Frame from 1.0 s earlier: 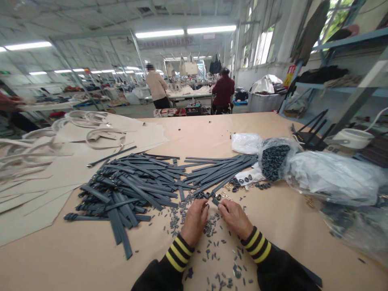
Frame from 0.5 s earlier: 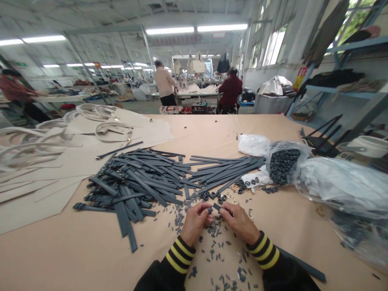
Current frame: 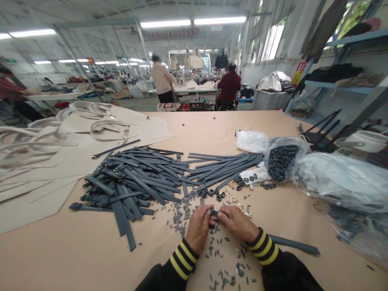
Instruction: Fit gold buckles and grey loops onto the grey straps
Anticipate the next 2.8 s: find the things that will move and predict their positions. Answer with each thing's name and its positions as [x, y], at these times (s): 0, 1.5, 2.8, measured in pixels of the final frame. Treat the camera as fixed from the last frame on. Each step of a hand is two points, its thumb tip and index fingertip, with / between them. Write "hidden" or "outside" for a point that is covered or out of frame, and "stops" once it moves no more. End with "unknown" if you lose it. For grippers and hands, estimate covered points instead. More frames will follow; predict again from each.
grey strap: [273, 238] [266, 236] [242, 189]
small grey loop: [213, 213] [217, 211] [241, 182]
left hand: [211, 210]/[215, 208] [205, 206]/[206, 219] [223, 201]/[226, 201]
right hand: [219, 213]/[225, 223] [217, 213]/[216, 216] [241, 190]/[238, 195]

